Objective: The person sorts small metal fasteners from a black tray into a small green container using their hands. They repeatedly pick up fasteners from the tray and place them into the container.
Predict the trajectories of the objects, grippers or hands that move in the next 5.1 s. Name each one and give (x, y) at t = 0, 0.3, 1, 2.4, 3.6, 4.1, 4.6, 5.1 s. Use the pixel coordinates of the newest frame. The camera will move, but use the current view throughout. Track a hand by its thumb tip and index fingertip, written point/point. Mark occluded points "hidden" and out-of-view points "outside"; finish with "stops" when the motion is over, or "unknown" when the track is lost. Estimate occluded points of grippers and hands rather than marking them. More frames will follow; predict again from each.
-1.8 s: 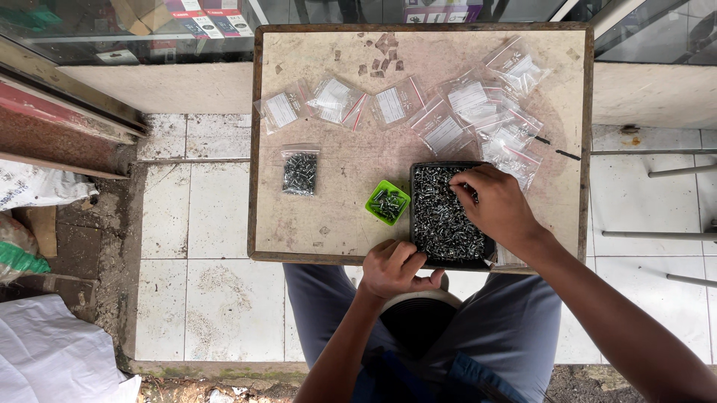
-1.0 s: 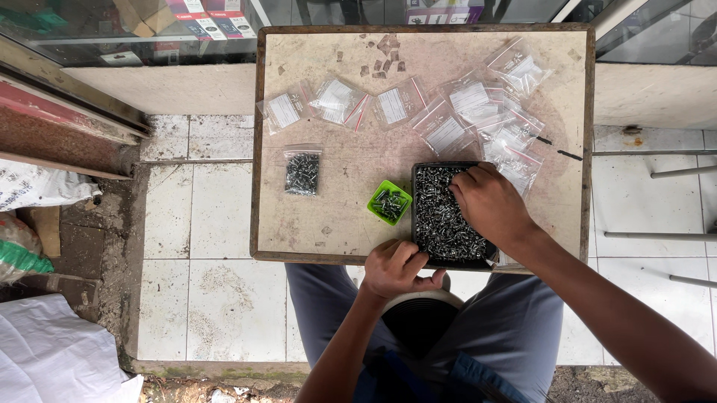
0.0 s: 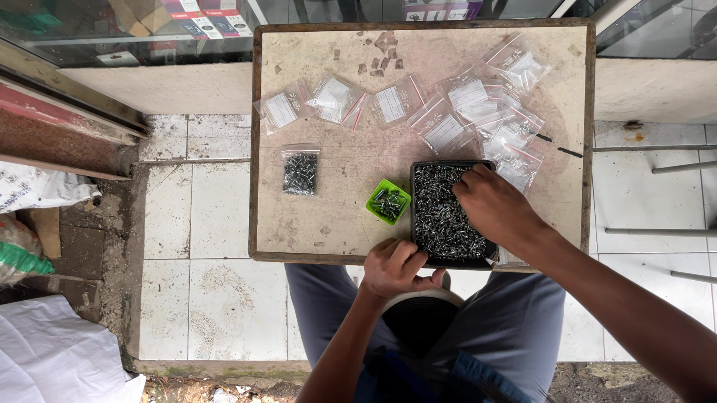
right hand: (467, 194)/(467, 196) (466, 181)/(468, 185) (449, 193)/(448, 196) (449, 193)/(458, 195) (473, 195)/(474, 199) (429, 208)/(433, 212) (461, 207)/(467, 211) (433, 195)/(435, 194)

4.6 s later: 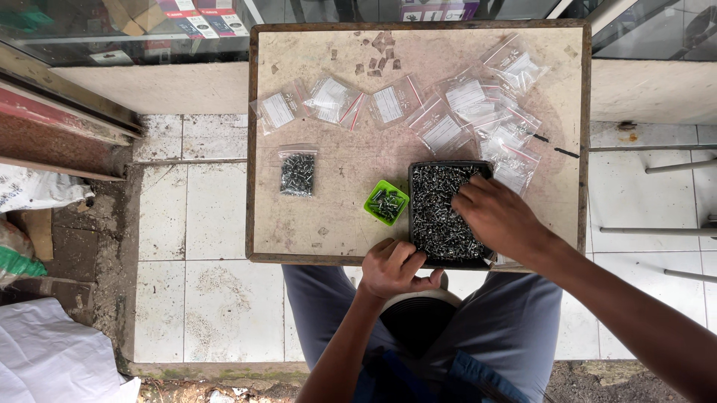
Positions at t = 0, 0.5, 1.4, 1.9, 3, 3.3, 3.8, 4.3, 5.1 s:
left hand: (437, 269)/(421, 261) (438, 268)/(420, 263) (437, 268)/(419, 262) (439, 267)/(420, 263) (440, 270)/(420, 263) (440, 271)/(420, 263) (439, 270)/(420, 262) (426, 267)/(419, 260) (416, 269)/(419, 260)
right hand: (458, 208)/(465, 212) (431, 196)/(433, 195) (462, 204)/(456, 200) (479, 202)/(474, 203) (451, 231)/(456, 231) (458, 247)/(436, 240) (475, 219)/(442, 208) (497, 211)/(468, 195) (464, 261)/(446, 268)

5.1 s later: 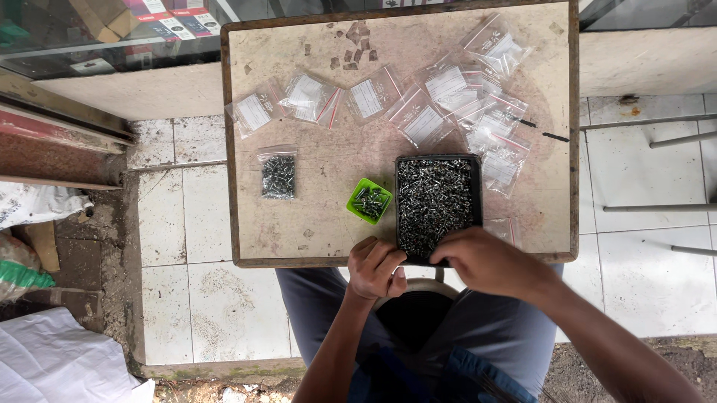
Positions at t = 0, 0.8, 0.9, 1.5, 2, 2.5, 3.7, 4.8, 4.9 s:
clear zip bag with white label: (500, 169) (500, 169) (500, 169) (500, 169) (500, 169) (500, 169) (500, 169) (503, 171) (496, 139)
left hand: (403, 269)/(407, 259) (409, 267)/(407, 258) (411, 267)/(407, 259) (411, 265)/(407, 258) (413, 261)/(408, 256) stops
right hand: (452, 257)/(434, 265) (467, 228)/(440, 225) (452, 242)/(436, 246) (477, 204)/(453, 200) (425, 232)/(426, 231) (426, 233)/(428, 228) (433, 224)/(427, 228) (527, 176)/(521, 163) (500, 158)/(497, 147)

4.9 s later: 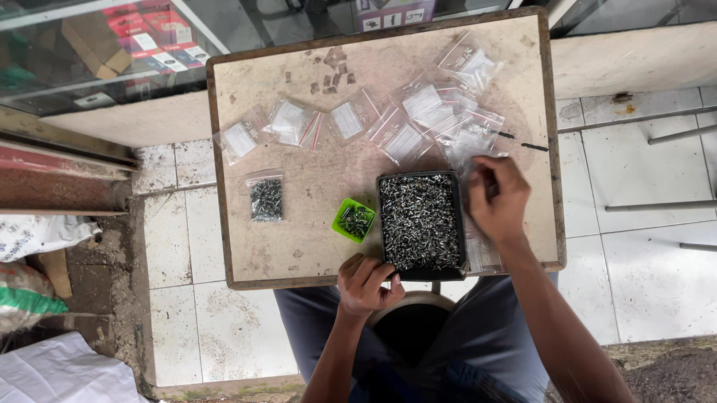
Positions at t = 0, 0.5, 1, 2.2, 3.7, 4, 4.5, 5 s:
left hand: (395, 274)/(393, 269) (418, 201)/(425, 198) (424, 202)/(422, 198) (436, 238)/(440, 237) (448, 244)/(427, 211) (454, 240)/(431, 204) (476, 269)/(440, 231) (451, 285)/(444, 276)

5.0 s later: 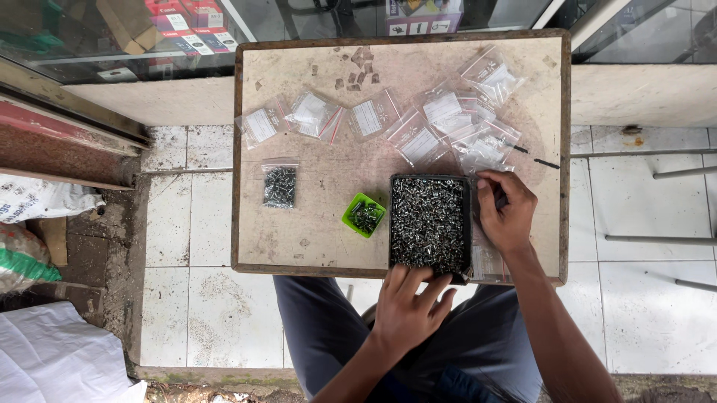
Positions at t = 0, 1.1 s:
black tray of metal fasteners: (430, 227) (455, 228)
left hand: (455, 288)/(449, 278) (416, 274)/(405, 240)
right hand: (483, 181)/(479, 174) (492, 203)/(505, 172)

